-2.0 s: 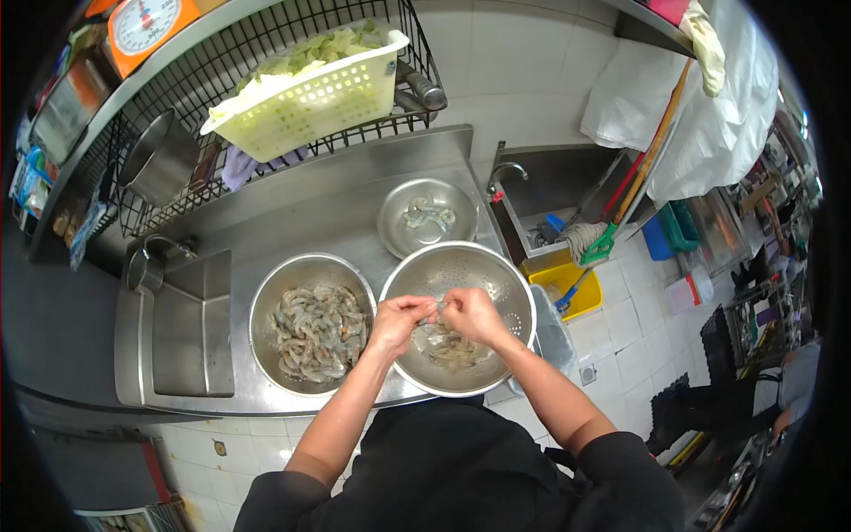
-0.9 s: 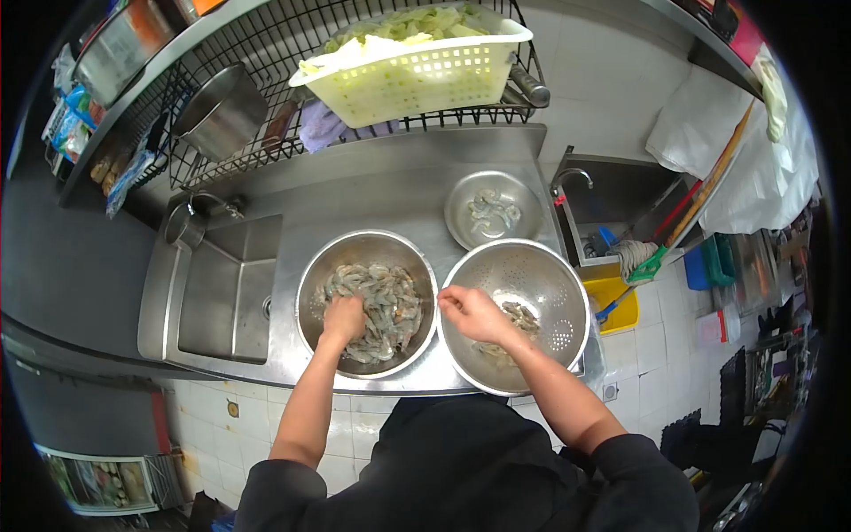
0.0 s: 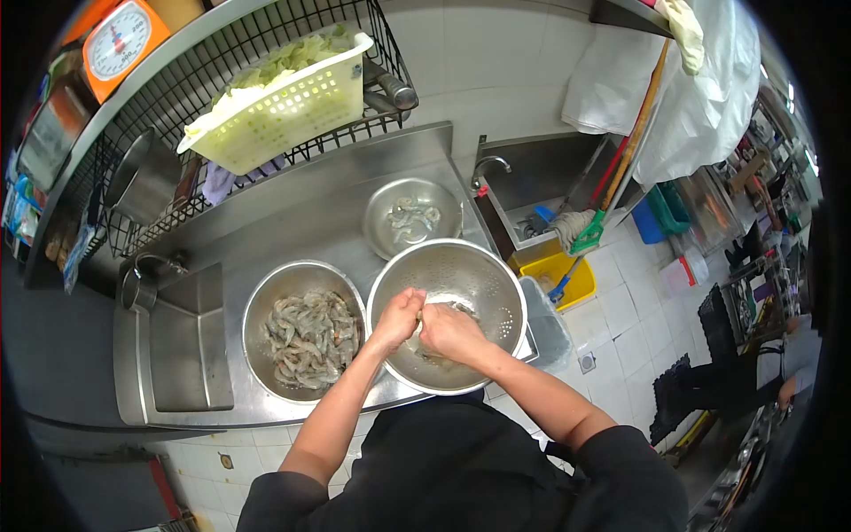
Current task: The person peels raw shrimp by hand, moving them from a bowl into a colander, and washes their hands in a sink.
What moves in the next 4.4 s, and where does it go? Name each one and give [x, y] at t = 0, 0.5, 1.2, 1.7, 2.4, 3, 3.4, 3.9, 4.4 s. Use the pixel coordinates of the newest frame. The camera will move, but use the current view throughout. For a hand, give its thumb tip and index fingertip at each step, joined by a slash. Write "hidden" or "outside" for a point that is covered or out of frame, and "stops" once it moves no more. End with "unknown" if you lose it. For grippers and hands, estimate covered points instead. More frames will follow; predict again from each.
raw grey shrimp: [420, 317] [418, 291] [417, 304] [433, 307] [426, 311] [435, 312] [430, 310] hidden hidden
left hand: [417, 284]/[418, 294] [411, 285]/[419, 276] [410, 284]/[414, 279] [425, 301]/[429, 292] [420, 300]/[419, 297] [425, 301]/[421, 301] [426, 292]/[419, 293] [337, 248]/[341, 244] [157, 266]/[160, 261]
right hand: [423, 323]/[430, 317] [421, 306]/[421, 299] [442, 332]/[450, 330] [439, 294]/[436, 295] [432, 307]/[435, 306] [438, 314]/[431, 304] [456, 306]/[450, 304] [453, 312]/[455, 312] [247, 301]/[252, 299]

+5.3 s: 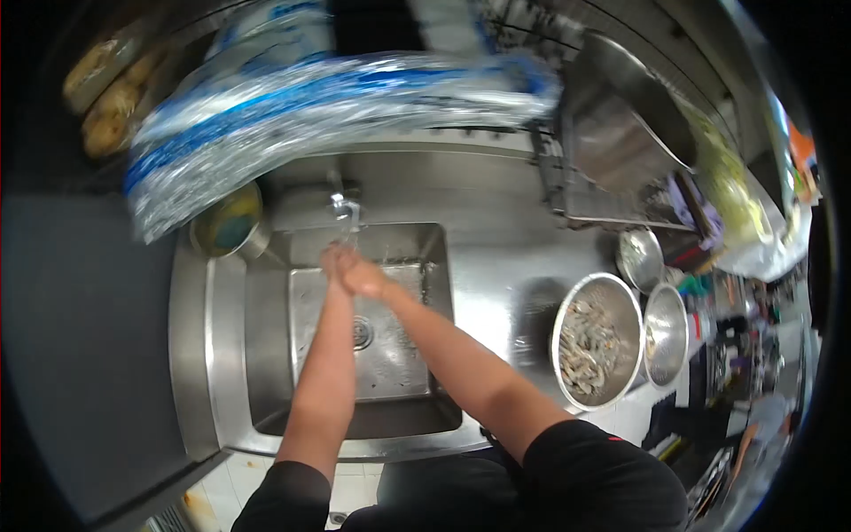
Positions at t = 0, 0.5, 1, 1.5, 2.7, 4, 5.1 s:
raw grey shrimp: hidden hidden hidden [653, 327] [665, 324] [668, 336] hidden
left hand: [334, 235]/[344, 237] [404, 200]/[391, 204] [601, 330]/[597, 325] [652, 327]/[649, 320] [668, 310]/[666, 315] [671, 328]/[668, 324] [576, 334]/[569, 322]
right hand: [334, 262]/[331, 257] [575, 332]/[571, 327] [595, 341]/[591, 334] [656, 327]/[657, 320] [672, 334]/[672, 330] [672, 336]/[671, 331] [661, 340]/[658, 339]

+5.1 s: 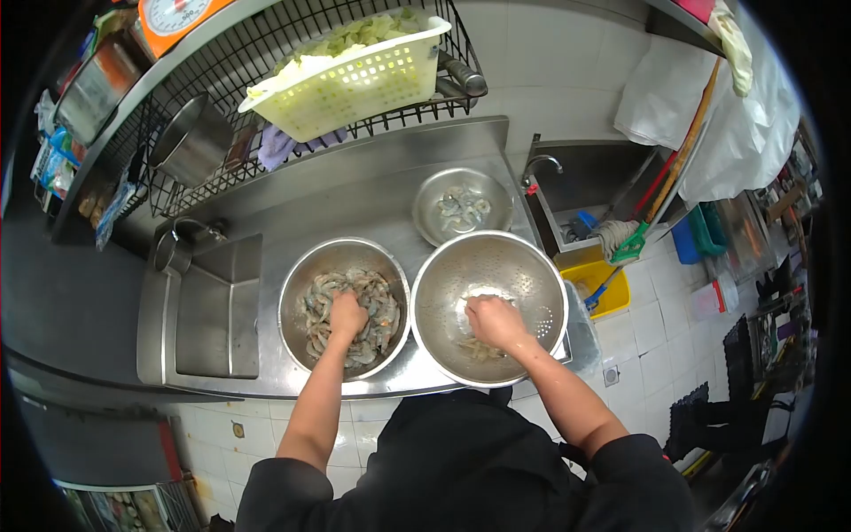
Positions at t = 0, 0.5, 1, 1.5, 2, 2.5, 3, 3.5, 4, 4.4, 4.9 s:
raw grey shrimp: hidden [355, 281] [408, 280] [469, 279] [464, 287] [474, 295] [466, 293] [468, 241] hidden hidden hidden
raw grey shrimp: hidden hidden hidden hidden hidden hidden hidden hidden [358, 287] [427, 285] [450, 285]
left hand: [357, 307]/[349, 295] [361, 280]/[356, 274] [455, 266]/[453, 269] [463, 265]/[475, 263] [463, 276]/[467, 269] [470, 284]/[471, 278] [462, 276]/[461, 273] [400, 256]/[399, 261] [363, 292]/[362, 278] [426, 287]/[433, 274] [481, 266]/[477, 278]
right hand: [472, 310]/[475, 309] [425, 298]/[427, 287] [454, 306]/[461, 299] [476, 296]/[475, 290] [479, 314]/[485, 307] [480, 290]/[476, 287] [489, 288]/[489, 282] [451, 250]/[451, 261] [391, 287]/[391, 272] [438, 302]/[440, 294] [490, 305]/[495, 297]

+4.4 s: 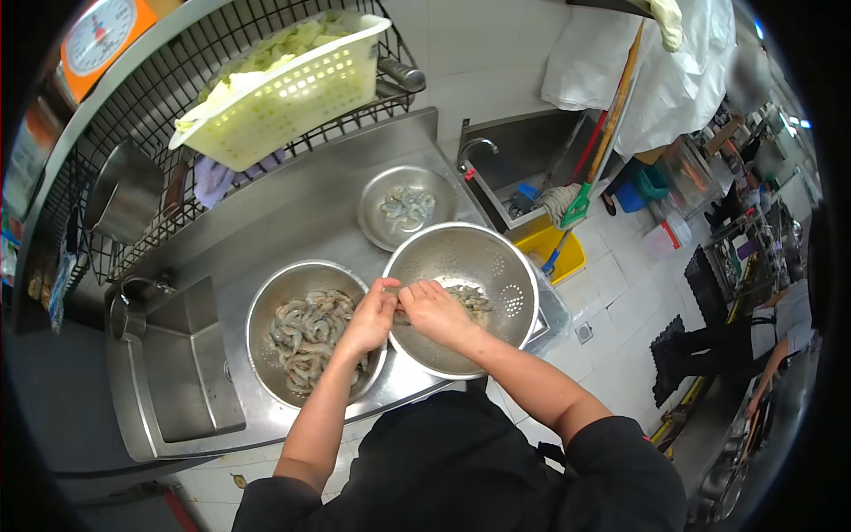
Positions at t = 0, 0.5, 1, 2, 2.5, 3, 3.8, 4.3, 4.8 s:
raw grey shrimp: [394, 293] [417, 286] [440, 280] [441, 297] hidden hidden [441, 299] [434, 304] [402, 252]
left hand: [394, 294]/[397, 280] [442, 261]/[440, 273] [435, 271]/[439, 263] [440, 293]/[440, 288] [432, 292]/[435, 287] [456, 285]/[455, 279] [439, 297]/[439, 290] [429, 308]/[431, 299] [393, 247]/[389, 237]
right hand: [409, 306]/[410, 298] [461, 296]/[464, 288] [442, 293]/[441, 292] [455, 294]/[450, 290] [446, 303]/[447, 295] [467, 290]/[466, 288] [441, 295]/[444, 295] [431, 308]/[433, 312] [465, 313]/[462, 310]

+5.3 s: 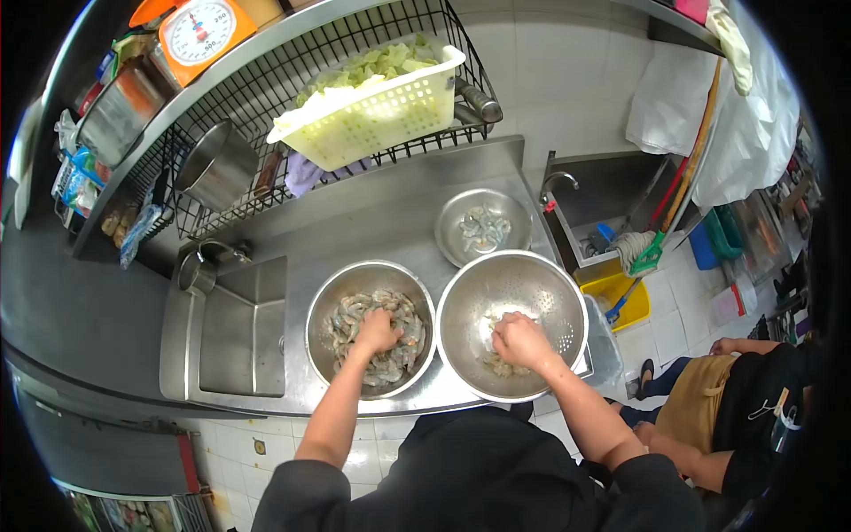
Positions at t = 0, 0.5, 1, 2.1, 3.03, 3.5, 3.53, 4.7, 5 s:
raw grey shrimp: hidden [391, 322] hidden hidden [481, 305] [486, 299] [484, 298] [491, 315] [491, 314]
left hand: [395, 329]/[392, 319] [400, 321]/[398, 315] [450, 306]/[448, 292] [499, 299]/[494, 307] [475, 289]/[485, 288] [479, 291]/[480, 281] [478, 290]/[479, 281] [484, 314]/[492, 300] [485, 309]/[490, 301]
right hand: [496, 333]/[500, 334] [447, 334]/[449, 335] [476, 315]/[480, 310] [494, 335]/[500, 327] [505, 322]/[509, 307] [488, 318]/[488, 310] [491, 325]/[491, 316] [499, 300]/[500, 305] [498, 300]/[499, 304]

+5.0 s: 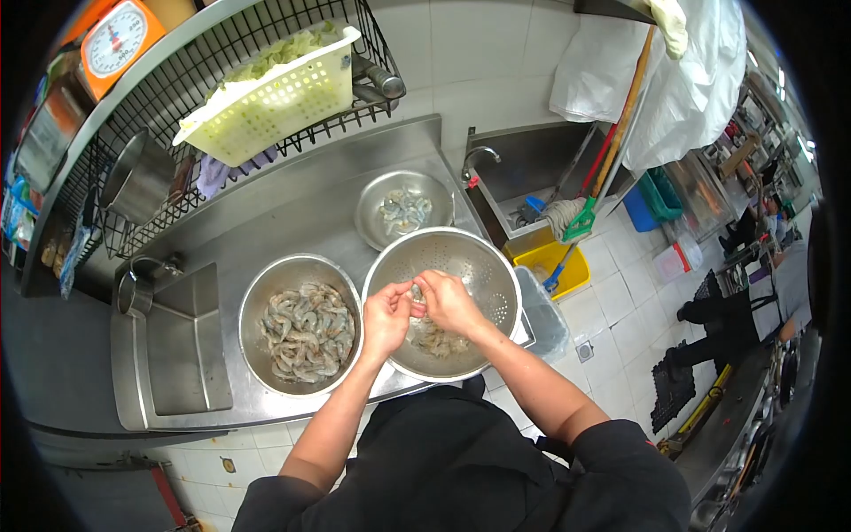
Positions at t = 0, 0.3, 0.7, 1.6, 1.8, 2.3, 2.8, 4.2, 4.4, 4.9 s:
left hand: [408, 290]/[413, 280] [408, 287]/[411, 276] [401, 279]/[406, 273] [405, 280]/[408, 275] [410, 288]/[412, 279] [411, 291]/[410, 288] [403, 293]/[403, 289] [399, 293]/[396, 288] [400, 291]/[398, 287] [408, 298]/[409, 292]
right hand: [419, 278]/[422, 283] [417, 277]/[409, 278] [412, 278]/[407, 278] [416, 277]/[414, 273] [423, 285]/[419, 276] [420, 296]/[422, 295] [420, 304]/[416, 298] [429, 303]/[427, 293] [423, 297]/[419, 284] [417, 302]/[416, 292]

